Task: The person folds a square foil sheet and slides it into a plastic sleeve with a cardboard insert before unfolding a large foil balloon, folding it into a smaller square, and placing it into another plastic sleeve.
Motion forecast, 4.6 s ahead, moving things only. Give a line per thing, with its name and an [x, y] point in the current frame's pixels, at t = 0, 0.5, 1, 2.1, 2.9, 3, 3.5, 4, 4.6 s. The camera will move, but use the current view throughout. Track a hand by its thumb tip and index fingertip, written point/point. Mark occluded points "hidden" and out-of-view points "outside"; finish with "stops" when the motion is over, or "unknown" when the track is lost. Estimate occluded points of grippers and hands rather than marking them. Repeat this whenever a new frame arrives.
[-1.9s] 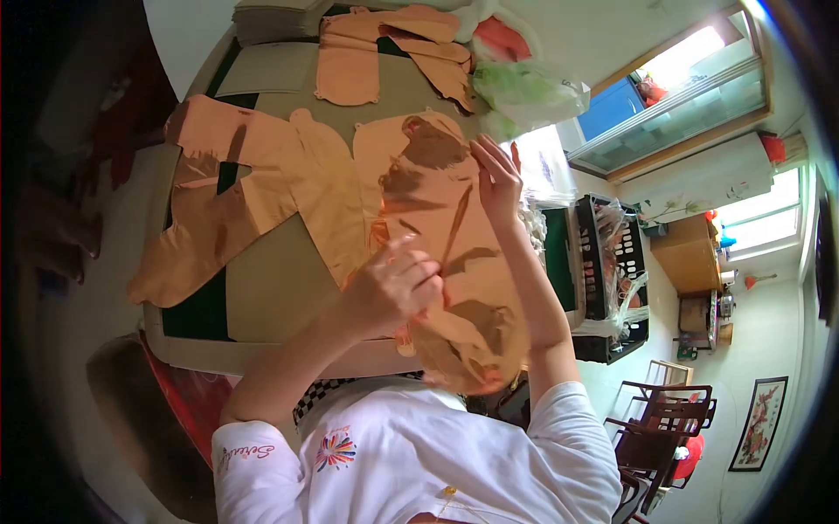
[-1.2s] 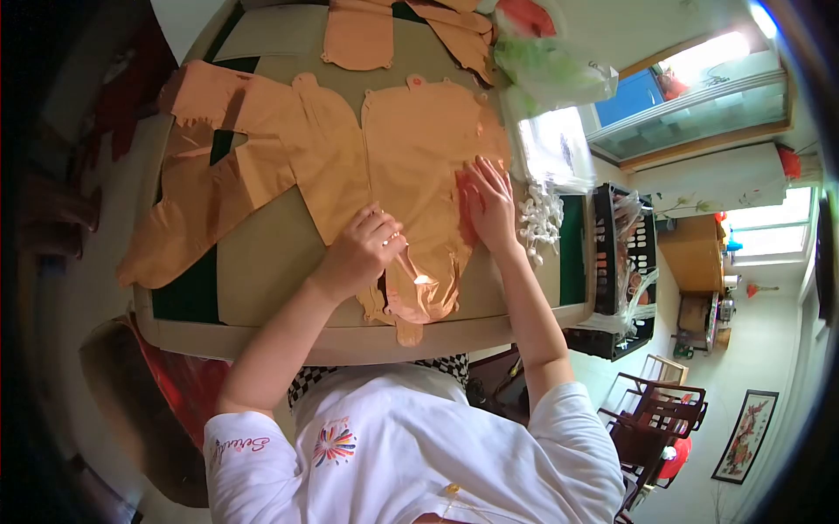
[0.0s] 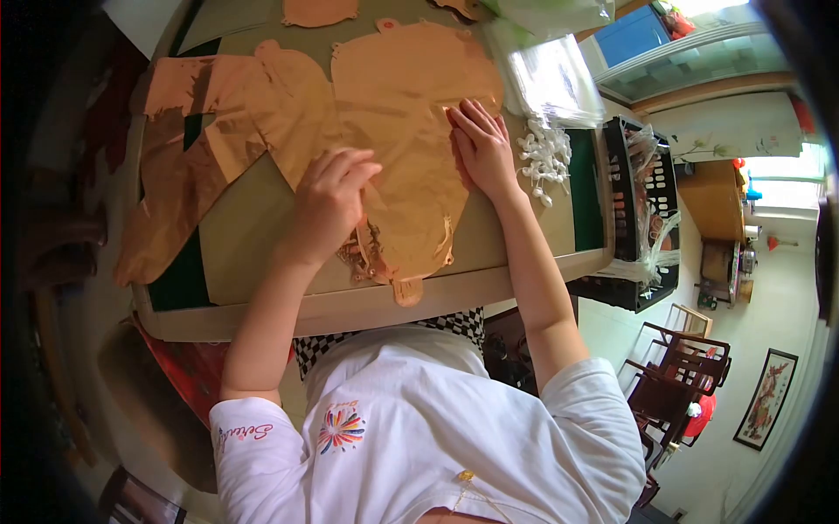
left hand: [368, 184]/[377, 165] [417, 201]/[418, 163] [346, 152]/[327, 122] [407, 194]/[415, 162] [408, 198]/[413, 159] [407, 198]/[413, 160] [408, 199]/[412, 158] [408, 194]/[405, 166] [405, 136]/[408, 107]
right hand: [457, 131]/[453, 110] [457, 132]/[455, 110] [450, 138]/[450, 114] [451, 139]/[450, 114] [454, 136]/[458, 112] [461, 131]/[468, 113] [474, 132]/[470, 114] [428, 169]/[420, 138] [434, 156]/[427, 133]

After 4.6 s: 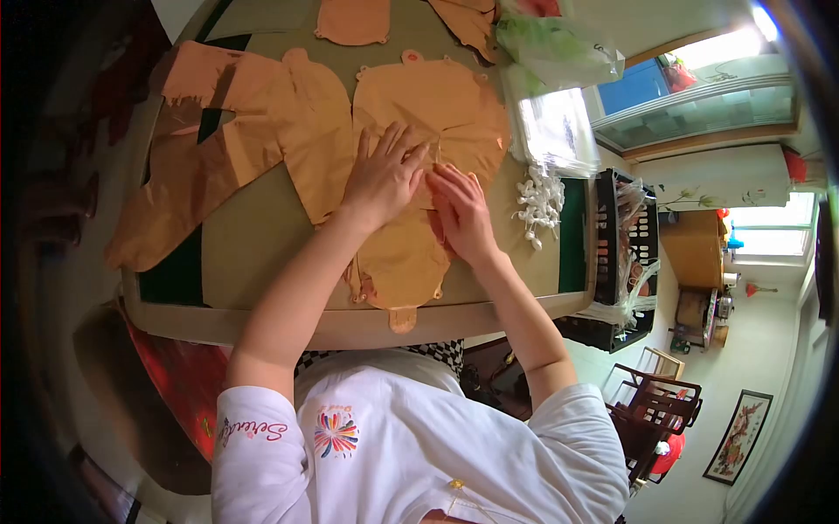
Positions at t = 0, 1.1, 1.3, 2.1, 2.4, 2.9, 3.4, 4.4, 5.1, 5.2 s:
right hand: [441, 193]/[438, 169] [448, 111]/[463, 112] [437, 110]/[447, 105] [439, 149]/[433, 122] [437, 145]/[431, 117] [429, 147]/[427, 125] [432, 147]/[427, 123] [468, 123]/[476, 106] [481, 110]/[490, 106] [482, 106]/[490, 103]

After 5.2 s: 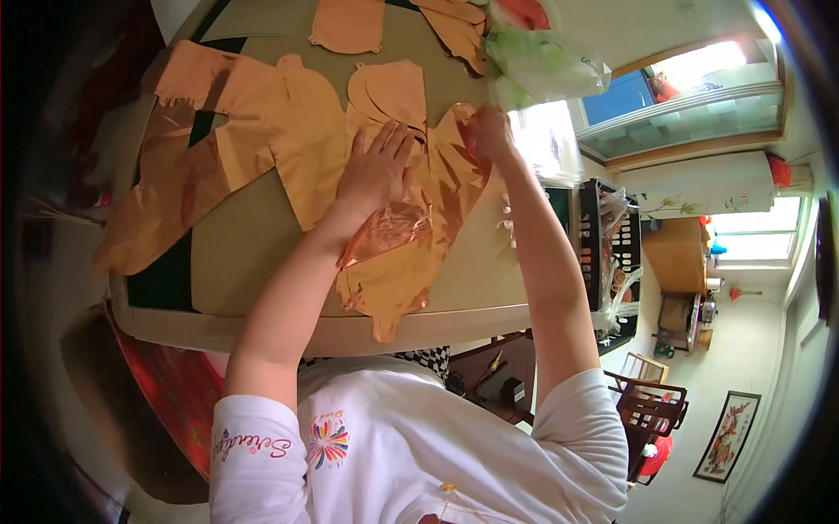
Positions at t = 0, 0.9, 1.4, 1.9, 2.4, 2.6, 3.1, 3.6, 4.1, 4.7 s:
left hand: [403, 168]/[406, 134] [409, 166]/[406, 139] [406, 167]/[407, 133] [414, 162]/[410, 125] [388, 153]/[392, 131] [401, 154]/[409, 137] [407, 200]/[411, 170] stops
right hand: [470, 117]/[478, 114] [441, 177]/[450, 152] [456, 166]/[456, 143] [423, 175]/[423, 144] [422, 178]/[418, 147] [420, 177]/[418, 148] [422, 168]/[423, 140] [450, 238]/[426, 216] [463, 285]/[438, 270] [424, 158]/[421, 135]

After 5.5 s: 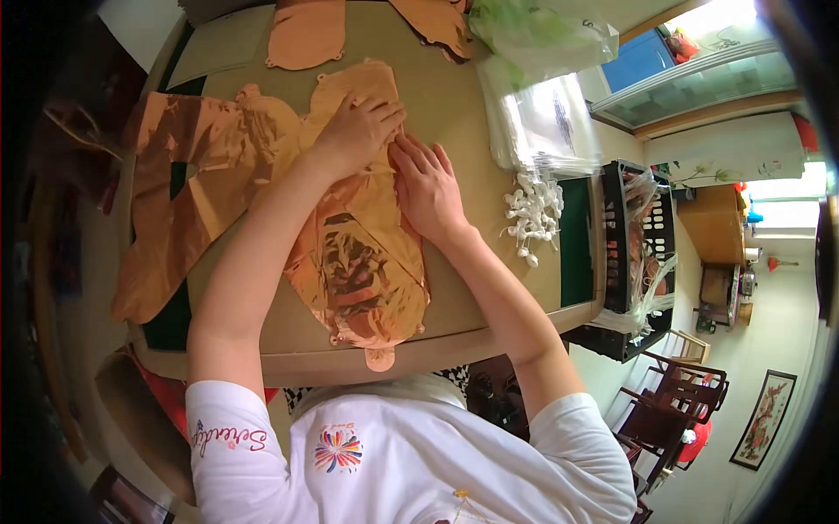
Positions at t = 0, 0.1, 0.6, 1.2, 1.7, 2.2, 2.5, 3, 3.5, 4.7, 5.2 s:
copper foil balloon: [354, 203] [355, 202] [353, 211] [360, 216] [361, 216] [361, 216] [355, 219] [357, 221] [369, 217] stops
left hand: [382, 136]/[400, 112] [380, 124]/[399, 99] [311, 102]/[299, 96] [348, 111]/[331, 109] [359, 150]/[357, 125] [356, 154]/[354, 126] [254, 176]/[243, 160] [282, 157]/[250, 126] [316, 171]/[315, 142] [358, 181]/[345, 146] [331, 183]/[324, 152]
right hand: [402, 174]/[395, 146] [402, 174]/[395, 145] [401, 177]/[396, 147] [398, 175]/[394, 147] [399, 174]/[395, 146] [377, 155]/[372, 130] [375, 154]/[370, 128] [376, 154]/[370, 127] [377, 156]/[372, 132] [376, 162]/[376, 137] [371, 162]/[373, 128]

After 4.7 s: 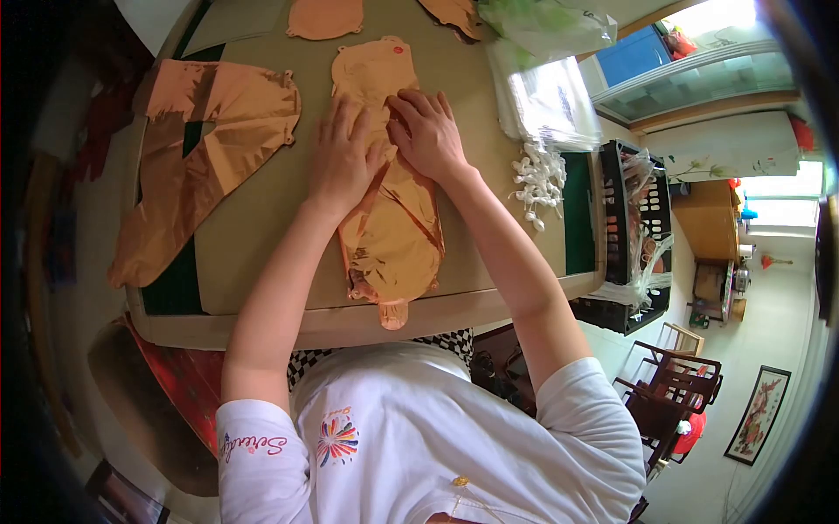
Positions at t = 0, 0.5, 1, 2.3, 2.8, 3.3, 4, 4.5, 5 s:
left hand: [377, 140]/[365, 107] [350, 140]/[344, 112] [352, 140]/[345, 110] [356, 141]/[348, 106] [349, 165]/[344, 129] [345, 232]/[343, 178] [349, 269]/[345, 206] [388, 163]/[372, 116] [386, 163]/[372, 117]
right hand: [394, 123]/[394, 101] [389, 123]/[392, 93] [385, 127]/[389, 93] [383, 130]/[386, 96] [383, 130]/[385, 97] [383, 130]/[385, 96] [383, 130]/[385, 96] [384, 128]/[387, 97] [394, 100]/[394, 71]

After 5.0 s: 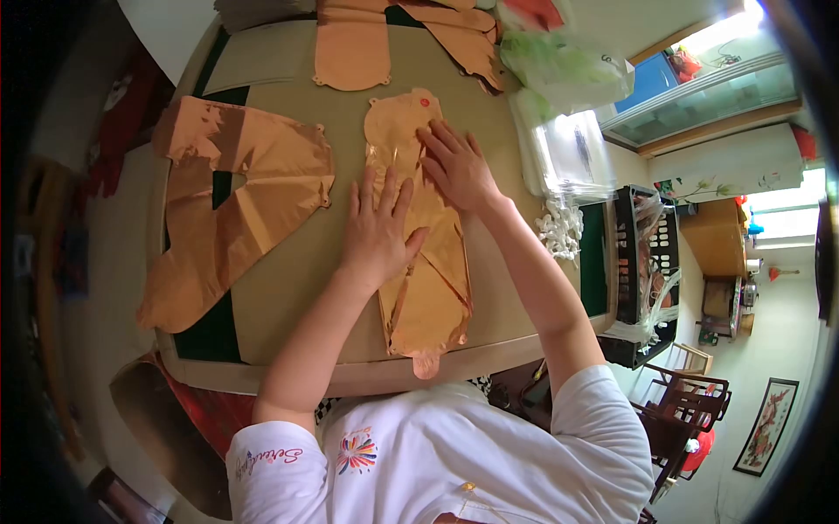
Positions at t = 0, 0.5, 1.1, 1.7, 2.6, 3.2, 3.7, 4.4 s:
cardboard insert: [262, 56] [262, 56] [262, 56] [262, 56] [262, 54] [272, 54] [406, 231] [410, 243]
left hand: [420, 227]/[407, 180] [422, 227]/[405, 180] [397, 224]/[400, 191] [362, 324]/[358, 270] [243, 82]/[248, 78] [248, 54]/[251, 44] [399, 279]/[401, 243] [420, 286]/[426, 245]
right hand: [426, 161]/[425, 130] [405, 152]/[393, 131] [402, 161]/[386, 144] [414, 148]/[401, 126] [458, 159]/[457, 132] [464, 152]/[468, 131] [459, 223]/[472, 178] [446, 256]/[445, 224]

